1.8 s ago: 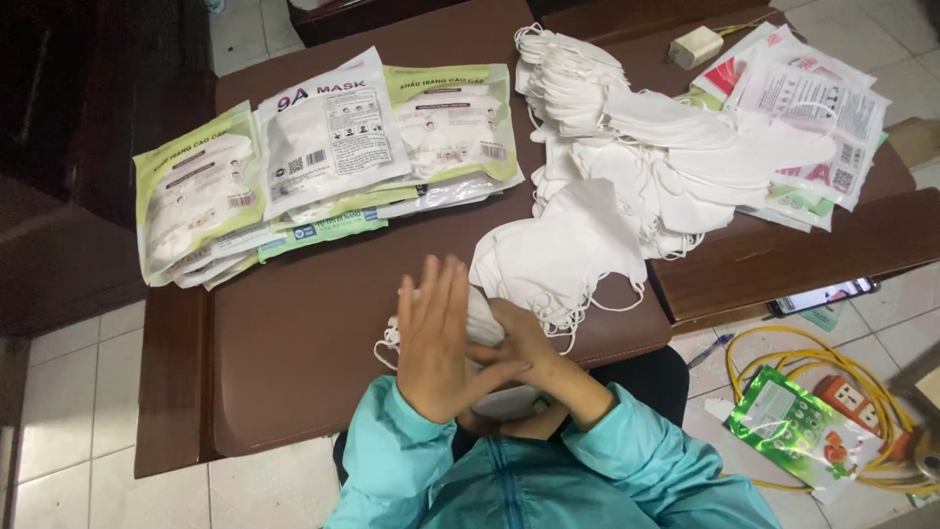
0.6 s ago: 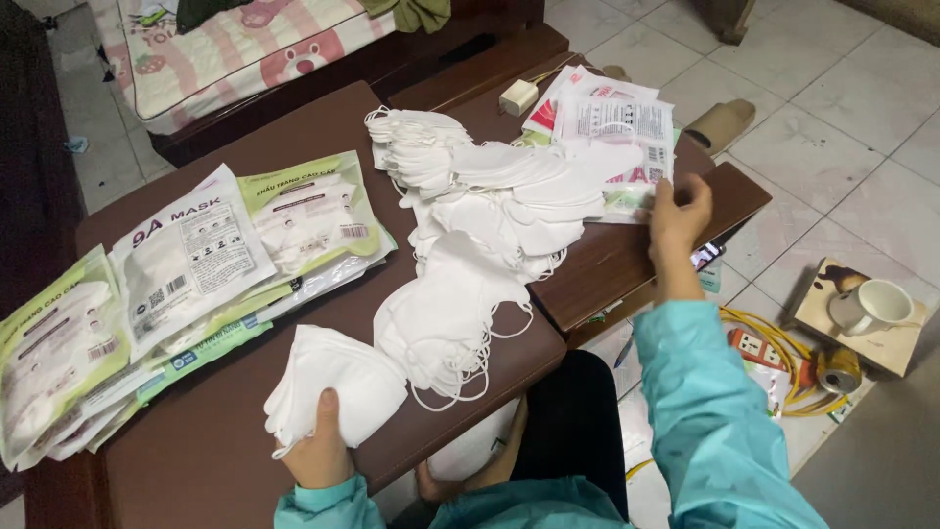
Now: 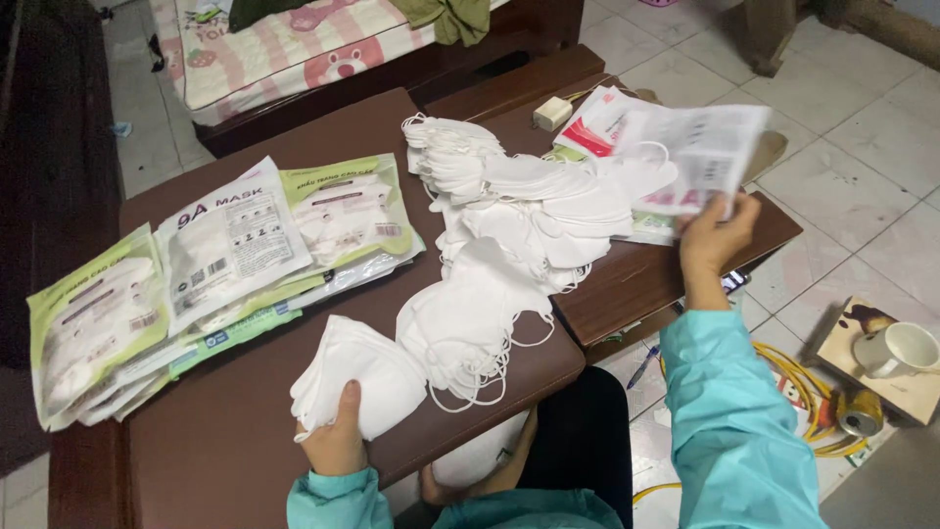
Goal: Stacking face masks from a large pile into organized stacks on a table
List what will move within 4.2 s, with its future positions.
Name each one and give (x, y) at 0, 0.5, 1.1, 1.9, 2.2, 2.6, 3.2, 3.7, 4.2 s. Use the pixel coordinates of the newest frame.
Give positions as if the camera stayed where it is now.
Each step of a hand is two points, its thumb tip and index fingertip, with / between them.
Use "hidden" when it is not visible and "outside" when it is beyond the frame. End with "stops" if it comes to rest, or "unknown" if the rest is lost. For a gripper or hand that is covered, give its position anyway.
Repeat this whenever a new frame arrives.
stack of folded white face masks: (360, 379) outside (286, 478) (428, 343) (450, 336) (376, 390) (374, 406) (396, 398) (375, 386)
clear 9A mask bag with red lettering: (693, 159) (410, 330) (325, 436) (318, 448) (262, 436) (295, 433) (293, 441) (300, 425) (336, 396)
left hand: (350, 384)/(318, 379) (241, 461)/(282, 409) (262, 495)/(241, 463) (347, 504)/(336, 466) (305, 481)/(296, 459) (365, 413)/(348, 387) (340, 420)/(319, 396) (358, 421)/(345, 394) (399, 431)/(390, 397)
right hand: (726, 198)/(726, 199) (500, 368)/(493, 356) (349, 402)/(333, 375) (438, 357)/(439, 325) (455, 353)/(443, 323) (400, 404)/(396, 372) (401, 425)/(384, 391) (395, 437)/(390, 413) (406, 443)/(395, 440)

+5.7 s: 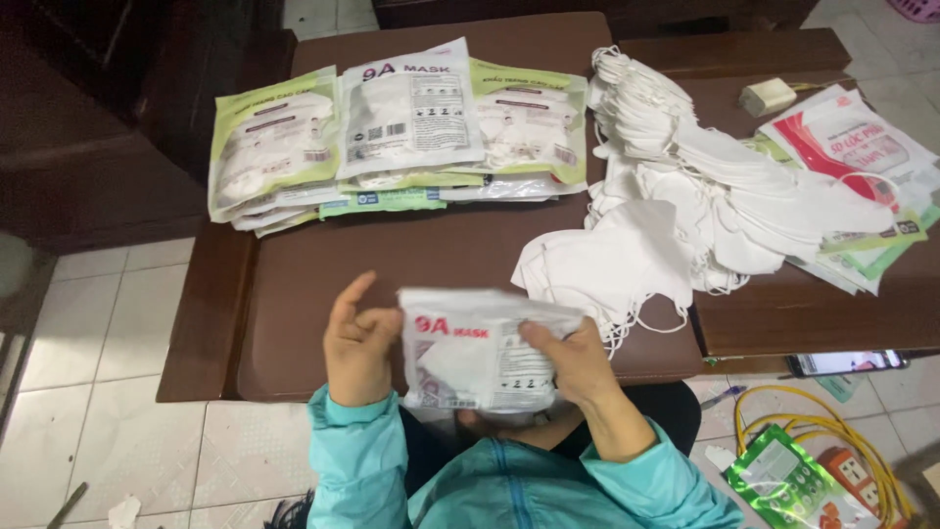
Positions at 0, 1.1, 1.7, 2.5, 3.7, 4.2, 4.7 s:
clear 9A mask bag with red lettering: (482, 350) (300, 111) (317, 123) stops
small bunch of white face masks: hidden hidden (567, 274) (530, 277) (532, 278) (528, 279) (519, 288)
single white face mask: hidden hidden hidden hidden (626, 256) (639, 252) (552, 286)
left hand: (399, 313)/(366, 276) (286, 121)/(289, 122) (514, 273)/(513, 261) (499, 257)/(501, 248) (488, 264)/(482, 244) (481, 268)/(489, 259) (492, 270)/(469, 244)
right hand: (517, 330)/(523, 310) (503, 352)/(493, 336) (595, 274)/(624, 234) (613, 260)/(624, 247) (610, 270)/(636, 252) (672, 254)/(690, 251) (593, 272)/(616, 253)

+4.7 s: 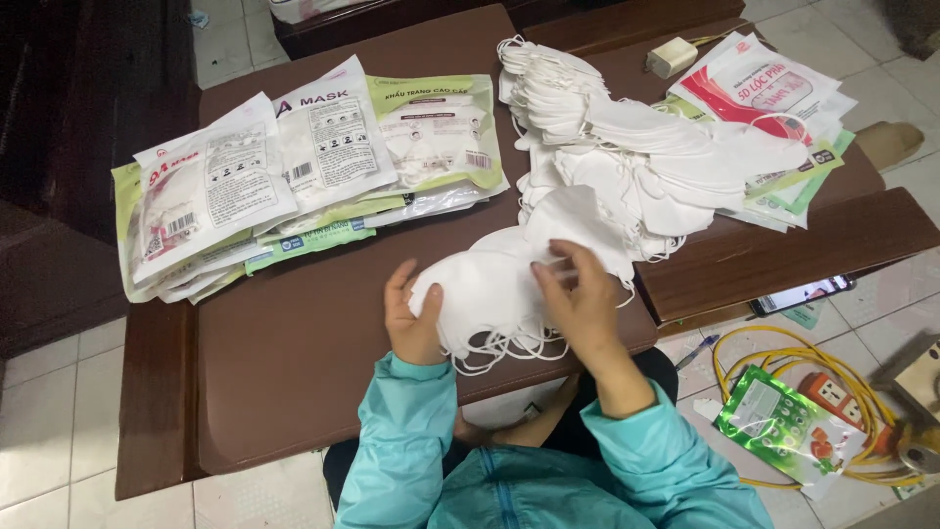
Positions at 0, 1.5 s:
single white face mask: (573, 228) (566, 264)
left hand: (436, 287)/(408, 266) (442, 287)/(445, 279)
right hand: (532, 269)/(550, 246) (615, 248)/(623, 241)

